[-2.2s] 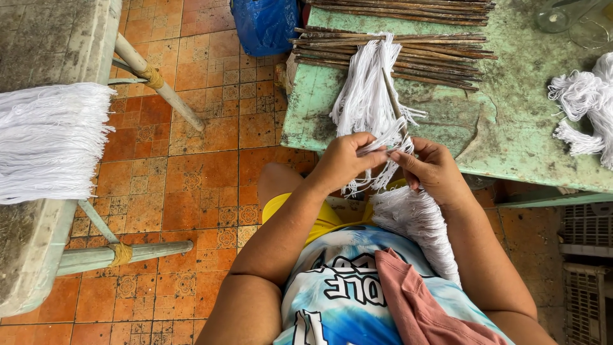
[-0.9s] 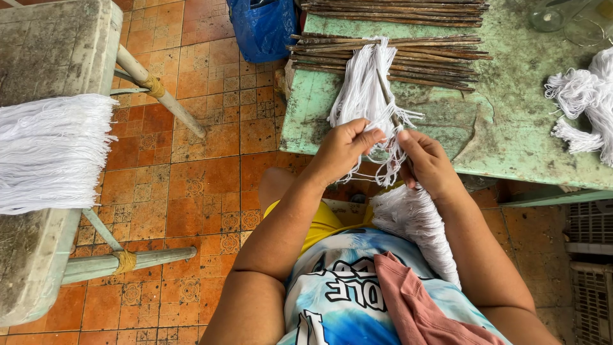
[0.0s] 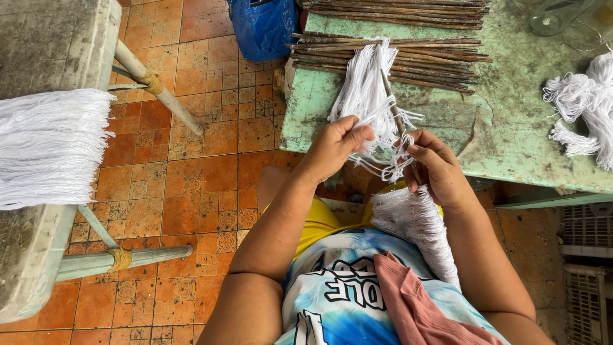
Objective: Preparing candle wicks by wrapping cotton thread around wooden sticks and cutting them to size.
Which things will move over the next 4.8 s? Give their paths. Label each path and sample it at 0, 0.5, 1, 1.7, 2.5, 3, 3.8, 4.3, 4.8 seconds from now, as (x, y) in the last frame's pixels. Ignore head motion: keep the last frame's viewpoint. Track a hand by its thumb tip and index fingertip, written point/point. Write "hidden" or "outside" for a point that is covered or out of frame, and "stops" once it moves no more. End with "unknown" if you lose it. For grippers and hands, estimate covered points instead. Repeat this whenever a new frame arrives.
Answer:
small bunch of white wicks: (377, 119) (382, 123) (384, 129) (386, 123) (383, 133) (385, 132) (385, 131) (382, 139) (387, 136)
left hand: (370, 125)/(371, 140) (375, 134)/(373, 138) (381, 143)/(381, 145) (391, 131)/(384, 126) (382, 157)/(377, 154) (385, 150)/(386, 149) (388, 143)/(388, 144) (390, 169)/(371, 163) (381, 154)/(370, 161)
right hand: (411, 149)/(405, 143) (391, 158)/(393, 157) (400, 158)/(394, 151) (388, 160)/(389, 160) (399, 160)/(397, 153) (398, 149)/(397, 151) (410, 151)/(401, 153) (401, 158)/(396, 153) (402, 155)/(402, 145)

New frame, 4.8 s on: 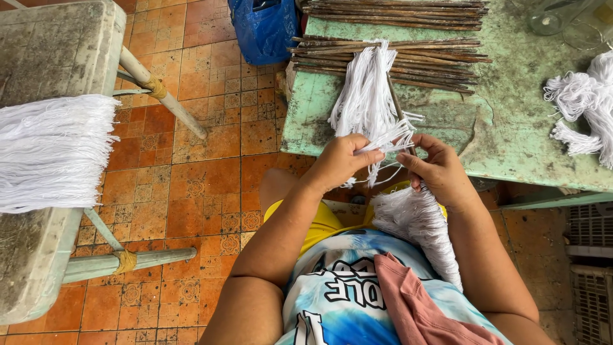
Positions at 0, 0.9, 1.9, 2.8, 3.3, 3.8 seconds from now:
small bunch of white wicks: (386, 137) (386, 130) (379, 121) (383, 134) (383, 131) (385, 136)
left hand: (380, 155)/(370, 162) (375, 137)/(378, 148) (384, 132)/(375, 147) (382, 156)/(385, 146) (383, 144)/(381, 144) (394, 160)/(385, 154)
right hand: (401, 155)/(401, 146) (394, 158)/(400, 148) (396, 168)/(395, 136) (400, 153)/(399, 146) (393, 155)/(396, 140) (399, 157)/(401, 138)

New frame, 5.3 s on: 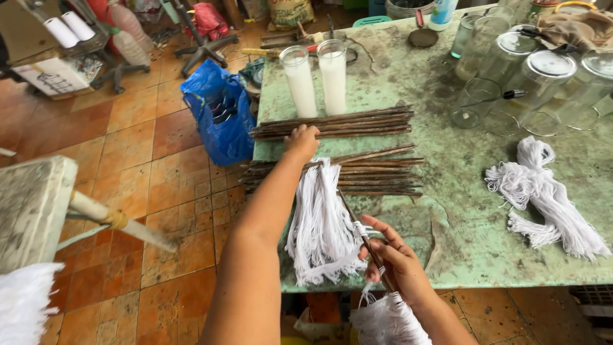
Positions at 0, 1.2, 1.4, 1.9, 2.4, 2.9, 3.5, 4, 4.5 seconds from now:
wooden stick loaded with white wicks: (393, 302) outside outside outside outside outside outside outside outside
thin brown wooden stick: (330, 134) (184, 185) (193, 212) (218, 220) (310, 331) (302, 250) (296, 188) (332, 168) (318, 192)
small bunch of white wicks: (350, 254) (346, 274) (339, 289) (332, 308) (341, 313) (271, 237) (263, 252) (313, 218) (300, 237)
left hand: (317, 140)/(318, 133) (185, 182)/(176, 167) (192, 206)/(182, 190) (223, 214)/(216, 197) (322, 329)/(316, 335) (217, 276)/(207, 248) (236, 212)/(243, 202) (318, 175)/(313, 178) outside
right hand: (374, 245)/(363, 219) (373, 285)/(337, 261) (366, 289)/(328, 275) (363, 296)/(324, 283) (367, 282)/(335, 268) outside/(326, 274) (402, 332)/(396, 325) (420, 306)/(416, 305) (391, 320)/(393, 316)

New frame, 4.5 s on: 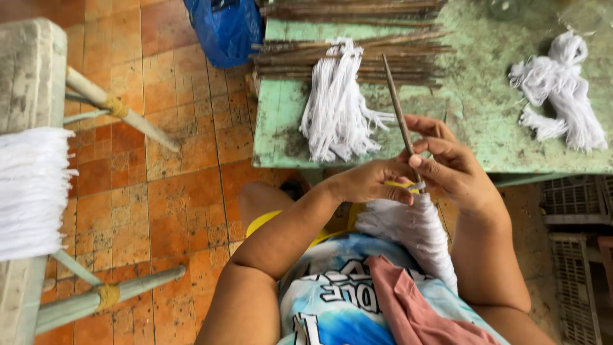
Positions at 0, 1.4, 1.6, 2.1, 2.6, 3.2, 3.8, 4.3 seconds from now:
wooden stick loaded with white wicks: (420, 203) (413, 211) (399, 208) (407, 208) stops
left hand: (410, 201)/(417, 193) (288, 197)/(282, 198) (322, 181)/(324, 174) (370, 171)/(370, 170) (372, 176)/(370, 173) (366, 166)/(367, 169) (374, 178)/(372, 175) (368, 171)/(372, 174)
right hand: (412, 160)/(412, 160) (389, 170)/(390, 168) (372, 179)/(371, 178) (385, 169)/(383, 172) (382, 171)/(381, 171) (380, 176)/(380, 174) (383, 177)/(384, 173) (382, 177)/(383, 178)

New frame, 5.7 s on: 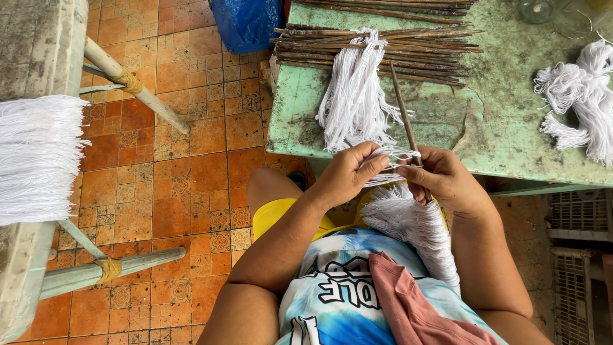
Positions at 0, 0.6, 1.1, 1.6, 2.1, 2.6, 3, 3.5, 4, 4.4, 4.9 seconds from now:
left hand: (384, 160)/(384, 165) (383, 155)/(383, 162) (390, 161)/(387, 168) (389, 166)/(382, 176) (385, 153)/(382, 160) (389, 165)/(388, 166) (392, 172)/(388, 171) (389, 163)/(386, 170) (390, 174)/(386, 179) (397, 178)/(391, 180) (386, 155)/(388, 163)
right hand: (399, 172)/(400, 171) (399, 175)/(400, 175) (397, 174)/(402, 175) (406, 166)/(406, 171) (401, 170)/(402, 165) (404, 171)/(404, 159) (402, 172)/(403, 159) (405, 175)/(406, 159) (408, 174)/(406, 154) (408, 170)/(407, 153) (404, 179)/(394, 149)

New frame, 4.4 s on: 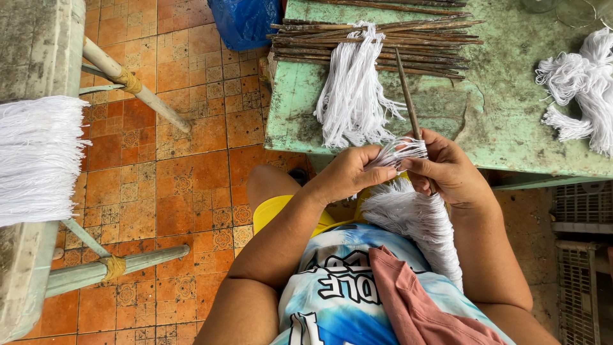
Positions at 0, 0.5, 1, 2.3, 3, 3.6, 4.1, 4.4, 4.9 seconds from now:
wooden stick loaded with white wicks: (429, 200) (421, 204) (398, 204) (393, 164) (376, 187) (374, 189) (384, 188) stops
left hand: (394, 172)/(389, 175) (383, 149)/(385, 158) (365, 147)/(385, 135) (337, 80)/(347, 103) (356, 129)/(358, 136) (366, 176)/(375, 162) (361, 170)/(366, 165) (363, 164)/(368, 168) (360, 143)/(367, 151)
right hand: (406, 164)/(404, 147) (401, 173)/(391, 144) (368, 176)/(365, 163) (450, 216)/(445, 162) (366, 180)/(368, 169) (367, 182)/(367, 167) (379, 173)/(381, 170) (379, 167)/(379, 169) (374, 171)/(376, 174)

